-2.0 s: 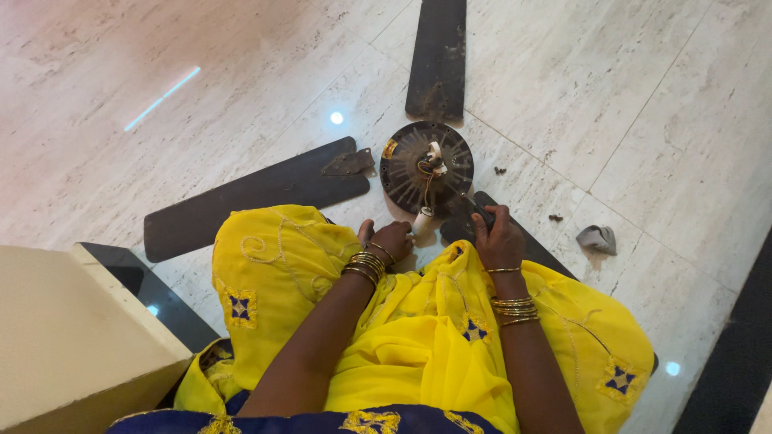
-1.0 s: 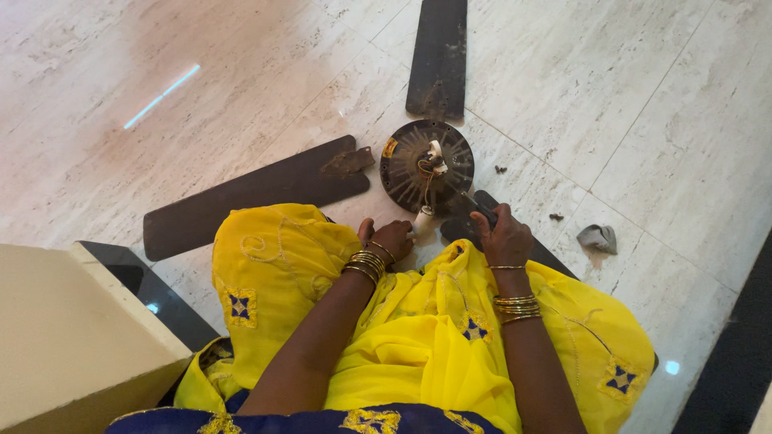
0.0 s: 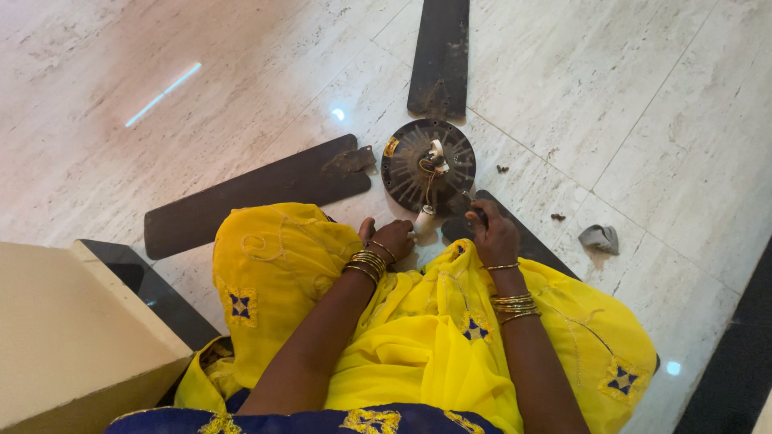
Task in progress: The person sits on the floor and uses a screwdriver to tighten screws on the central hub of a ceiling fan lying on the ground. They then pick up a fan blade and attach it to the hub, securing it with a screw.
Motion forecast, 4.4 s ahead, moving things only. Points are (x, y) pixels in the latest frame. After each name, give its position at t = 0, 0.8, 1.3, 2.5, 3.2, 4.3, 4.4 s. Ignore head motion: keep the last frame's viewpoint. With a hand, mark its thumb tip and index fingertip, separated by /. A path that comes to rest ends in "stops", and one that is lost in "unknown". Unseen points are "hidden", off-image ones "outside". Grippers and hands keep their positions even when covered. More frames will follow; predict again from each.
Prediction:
black-handled screwdriver: (479, 211) (495, 200) stops
right hand: (468, 212)/(476, 205) (494, 203)/(501, 195) (495, 207)/(502, 200) (501, 211)/(500, 198) (499, 212)/(498, 200) (493, 194)/(512, 206) (494, 197)/(504, 195)

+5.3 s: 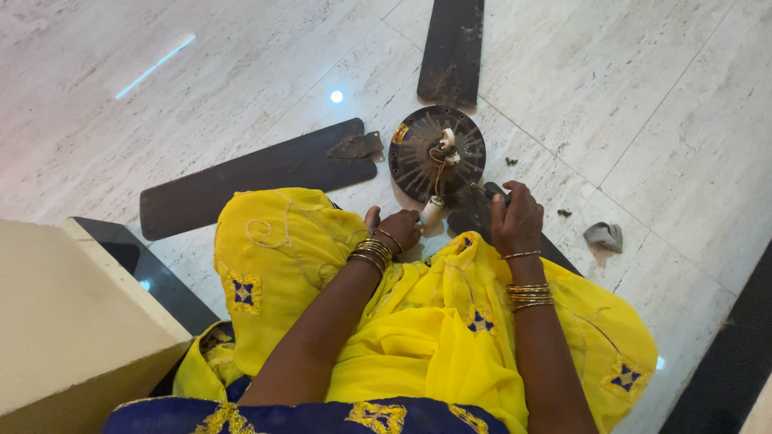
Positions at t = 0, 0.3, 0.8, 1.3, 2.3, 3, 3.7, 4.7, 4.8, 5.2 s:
black-handled screwdriver: (496, 194) (495, 193) (496, 192) (496, 189) (483, 188) (475, 186) (473, 179) (480, 177) (479, 177) (487, 179)
left hand: (419, 233)/(416, 221) (420, 232)/(417, 220) (421, 232)/(419, 220) (423, 232)/(419, 221) (405, 189)/(400, 172) (409, 192)/(409, 177) stops
right hand: (497, 196)/(506, 186) (492, 192)/(500, 192) (493, 193)/(513, 200) (493, 187)/(512, 193) (486, 191)/(505, 194) (478, 190)/(494, 180) (472, 177)/(491, 172) (483, 170)/(495, 173) (482, 170)/(495, 169) (494, 173)/(511, 178)

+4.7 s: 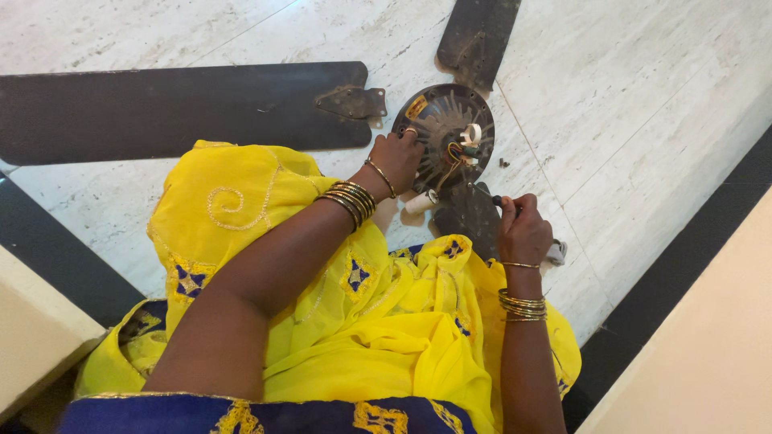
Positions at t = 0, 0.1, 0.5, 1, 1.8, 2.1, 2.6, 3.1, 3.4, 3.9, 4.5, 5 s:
black-handled screwdriver: (498, 201) (500, 202) (500, 203) (499, 202) (496, 200) (494, 197) (495, 198) (500, 196) (510, 212) (530, 254) (502, 257) (447, 210)
left hand: (408, 170)/(411, 155) (407, 171)/(411, 156) (408, 169)/(412, 154) (408, 170)/(412, 156) (410, 169)/(414, 155) (407, 169)/(413, 153) (408, 171)/(412, 156) (409, 168)/(413, 154) (409, 172)/(412, 148) (394, 170)/(404, 146) (423, 199)/(434, 180) (431, 221)/(434, 207)
right hand: (506, 197)/(514, 204) (508, 198)/(520, 203) (511, 202)/(523, 214) (503, 205)/(520, 204) (497, 195)/(512, 207) (498, 192)/(511, 205) (502, 192)/(512, 202) (511, 189)/(521, 202) (523, 211)/(523, 225) (551, 259)/(547, 260) (500, 256)/(504, 252) (460, 221)/(462, 210)

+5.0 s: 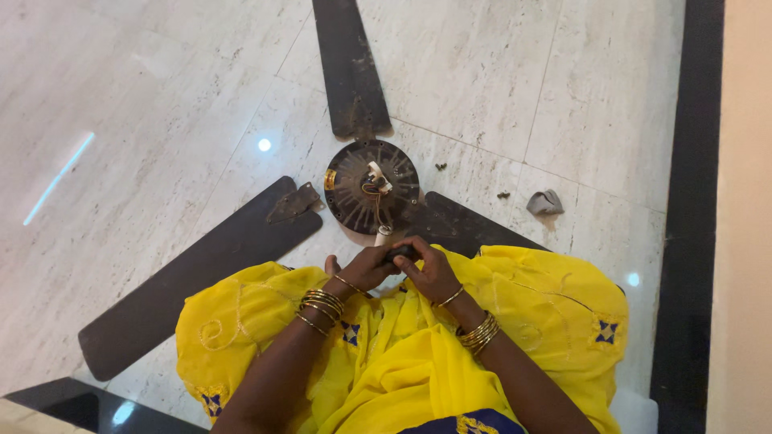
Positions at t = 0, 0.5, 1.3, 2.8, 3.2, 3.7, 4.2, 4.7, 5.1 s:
black-handled screwdriver: (398, 253) (343, 177) (345, 178) (338, 212) (341, 204) (347, 193) (344, 186) stops
pair of small dark screws: (503, 195) (525, 196) hidden hidden hidden hidden (523, 194) hidden hidden
left hand: (401, 268)/(404, 253) (358, 176)/(362, 174) (358, 176)/(362, 176) (348, 218)/(347, 218) (351, 205)/(347, 209) (356, 196)/(350, 193) (356, 189)/(353, 196) (353, 186)/(352, 200) (352, 188)/(345, 196)
right hand: (396, 259)/(398, 248) (516, 192)/(525, 194) (523, 199)/(527, 196) (511, 194)/(514, 190) (514, 191)/(517, 191) (523, 202)/(534, 203) (527, 177)/(521, 187) (453, 166)/(464, 163) (459, 170)/(469, 166)

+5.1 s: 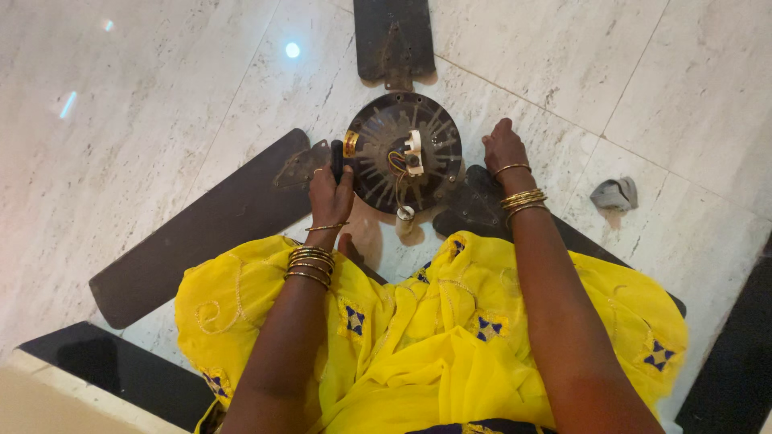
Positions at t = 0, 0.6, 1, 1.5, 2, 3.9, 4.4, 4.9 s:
black-handled screwdriver: (337, 163) (326, 166) (327, 168) (344, 183) (292, 202) hidden hidden hidden
ceiling fan hub with one attached blade: (403, 152) (403, 152) (399, 149) (388, 152) (404, 133) stops
crumpled grey cloth: (615, 194) (615, 194) (615, 194) (608, 108) (640, 82) stops
left hand: (350, 167)/(342, 174) (344, 171)/(346, 175) (343, 177)/(348, 178) (358, 191)/(359, 194) (313, 190)/(323, 183) outside/(17, 238) unknown
right hand: (489, 136)/(503, 131) (513, 162)/(505, 179) (454, 237)/(451, 232) (461, 219)/(469, 200) (455, 229)/(449, 225) (422, 433)/(411, 407) outside/(395, 433) (413, 316)/(413, 309)

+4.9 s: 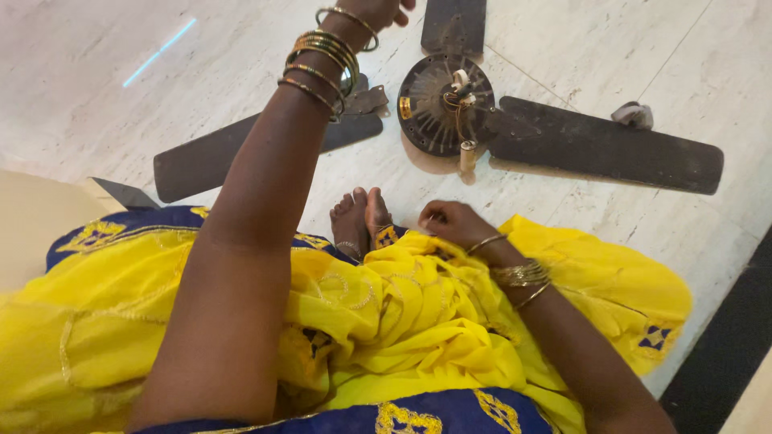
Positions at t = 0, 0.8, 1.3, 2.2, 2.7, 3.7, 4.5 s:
black-handled screwdriver: hidden (453, 146) (470, 182) (446, 185) stops
pair of small dark screws: hidden hidden (508, 169) (499, 175) (495, 178) (389, 174) (389, 174)
pair of small dark screws: hidden hidden (509, 169) (502, 173) (498, 175) (391, 164) (391, 164)
right hand: (425, 227)/(425, 227) (480, 181)/(477, 182) (519, 144)/(501, 162) (502, 183)/(502, 174) (503, 180)/(502, 172) (311, 377)/(270, 337) (275, 337)/(255, 282)

